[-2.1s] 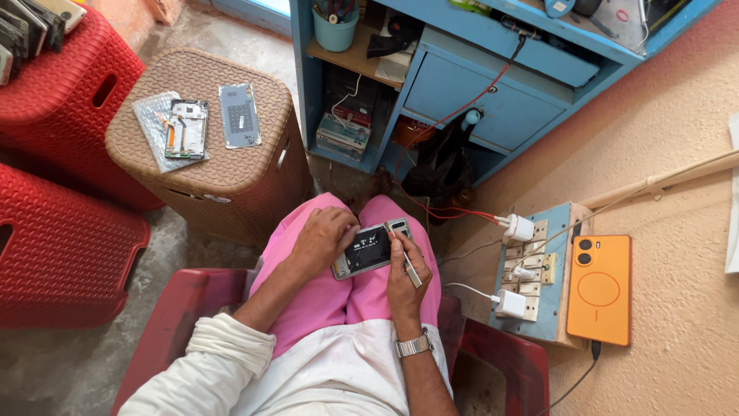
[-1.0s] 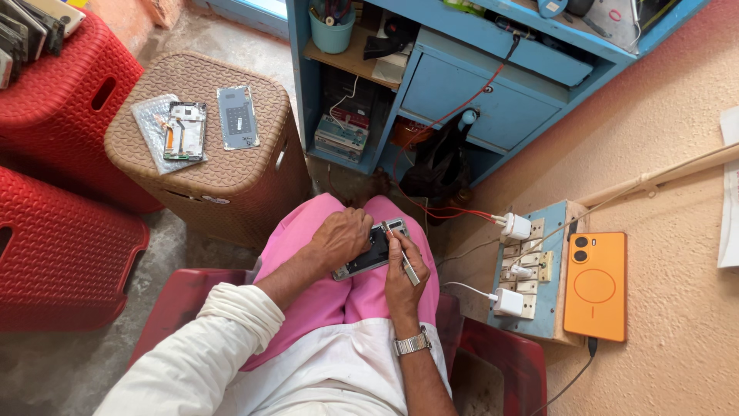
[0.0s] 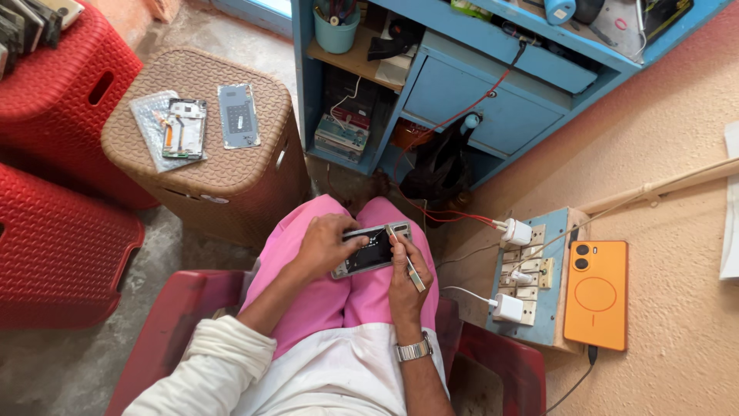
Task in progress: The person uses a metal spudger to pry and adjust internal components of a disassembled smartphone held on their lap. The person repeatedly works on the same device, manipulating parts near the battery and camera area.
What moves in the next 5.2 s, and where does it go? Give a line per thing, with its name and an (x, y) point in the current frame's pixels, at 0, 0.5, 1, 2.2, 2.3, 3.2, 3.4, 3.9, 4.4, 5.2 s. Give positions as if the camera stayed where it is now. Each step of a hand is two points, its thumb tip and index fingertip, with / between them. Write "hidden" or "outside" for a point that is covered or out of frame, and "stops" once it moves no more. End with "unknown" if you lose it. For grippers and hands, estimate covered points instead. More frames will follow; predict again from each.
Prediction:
metal spudger: (410, 266) (431, 274) (423, 278) (405, 278) (402, 277) (401, 277) (388, 275) (394, 275) (398, 279) (401, 275)
right hand: (398, 245)/(397, 233) (417, 250)/(419, 245) (409, 252)/(412, 246) (391, 251)/(394, 242) (390, 250)/(394, 241) (388, 251)/(389, 242) (378, 253)/(380, 247) (383, 250)/(385, 243) (384, 251)/(387, 242) (388, 250)/(391, 241)

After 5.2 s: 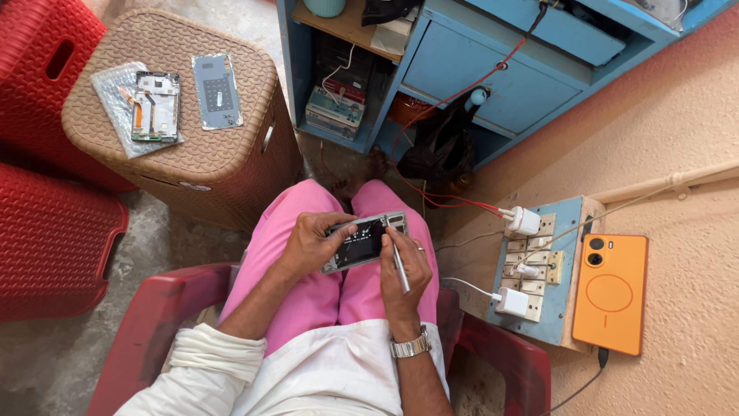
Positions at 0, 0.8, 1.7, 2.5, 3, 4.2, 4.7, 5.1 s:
metal spudger: (398, 263) (381, 265) (381, 258) (368, 261) (374, 262) (383, 265) (423, 256) (422, 261)
left hand: (354, 226)/(355, 217) (350, 225)/(353, 217) (339, 211)/(343, 194) (336, 209)/(341, 196) (338, 210)/(342, 197) (337, 214)/(342, 199) stops
right hand: (385, 238)/(388, 228) (367, 241)/(371, 231) (367, 238)/(371, 226) (355, 241)/(359, 228) (361, 240)/(365, 229) (370, 240)/(375, 228) (410, 233)/(414, 225) (409, 235)/(412, 226)

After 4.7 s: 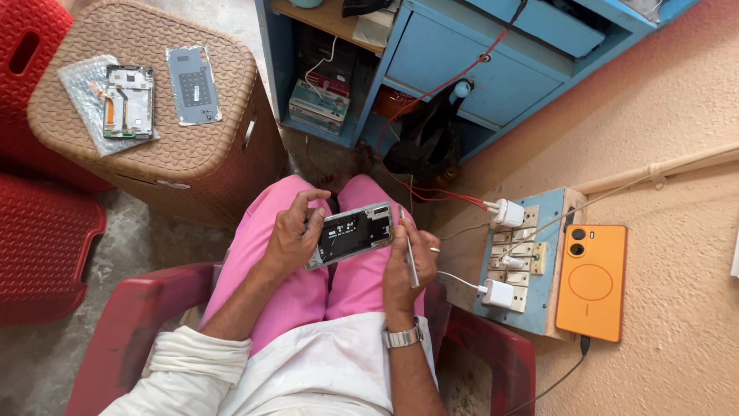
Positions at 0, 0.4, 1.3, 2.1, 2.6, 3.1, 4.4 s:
opened silver smartphone with black battery: (350, 235) (353, 238) (352, 238) (339, 215) (343, 221) (339, 218) (341, 141)
metal spudger: (410, 251) (409, 256) (412, 265) outside outside outside outside
blue and white toothbrush: hidden hidden hidden outside outside outside (343, 120)
left hand: (322, 211)/(326, 196) (324, 215)/(330, 198) (324, 214)/(328, 199) (322, 217)/(333, 202) (325, 245)/(338, 226) (321, 246)/(343, 205) (298, 119)/(355, 117)
right hand: (397, 228)/(400, 220) (396, 230)/(399, 221) (400, 236)/(399, 225) outside outside outside (373, 170)/(360, 165)

